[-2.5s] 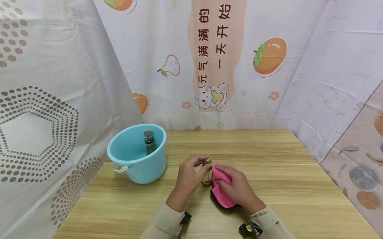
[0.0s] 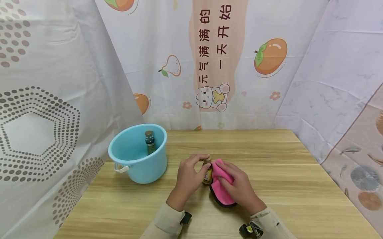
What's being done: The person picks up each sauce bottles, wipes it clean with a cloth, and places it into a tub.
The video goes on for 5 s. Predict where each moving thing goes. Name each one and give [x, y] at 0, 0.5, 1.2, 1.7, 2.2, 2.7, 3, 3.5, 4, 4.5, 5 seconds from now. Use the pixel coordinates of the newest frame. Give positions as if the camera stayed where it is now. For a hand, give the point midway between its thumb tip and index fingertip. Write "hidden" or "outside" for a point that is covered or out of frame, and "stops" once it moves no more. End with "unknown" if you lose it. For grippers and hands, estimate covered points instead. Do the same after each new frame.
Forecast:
right hand: [216, 171] [216, 175] [216, 175] [216, 171] [217, 171] [216, 173] [216, 175] [213, 180] [216, 175] stops

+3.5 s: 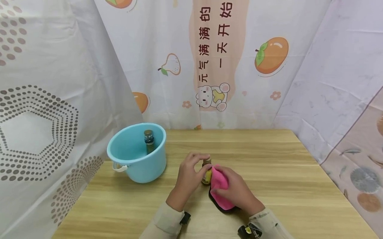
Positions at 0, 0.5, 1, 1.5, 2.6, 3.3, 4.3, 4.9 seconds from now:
right hand: [213, 180] [215, 175] stops

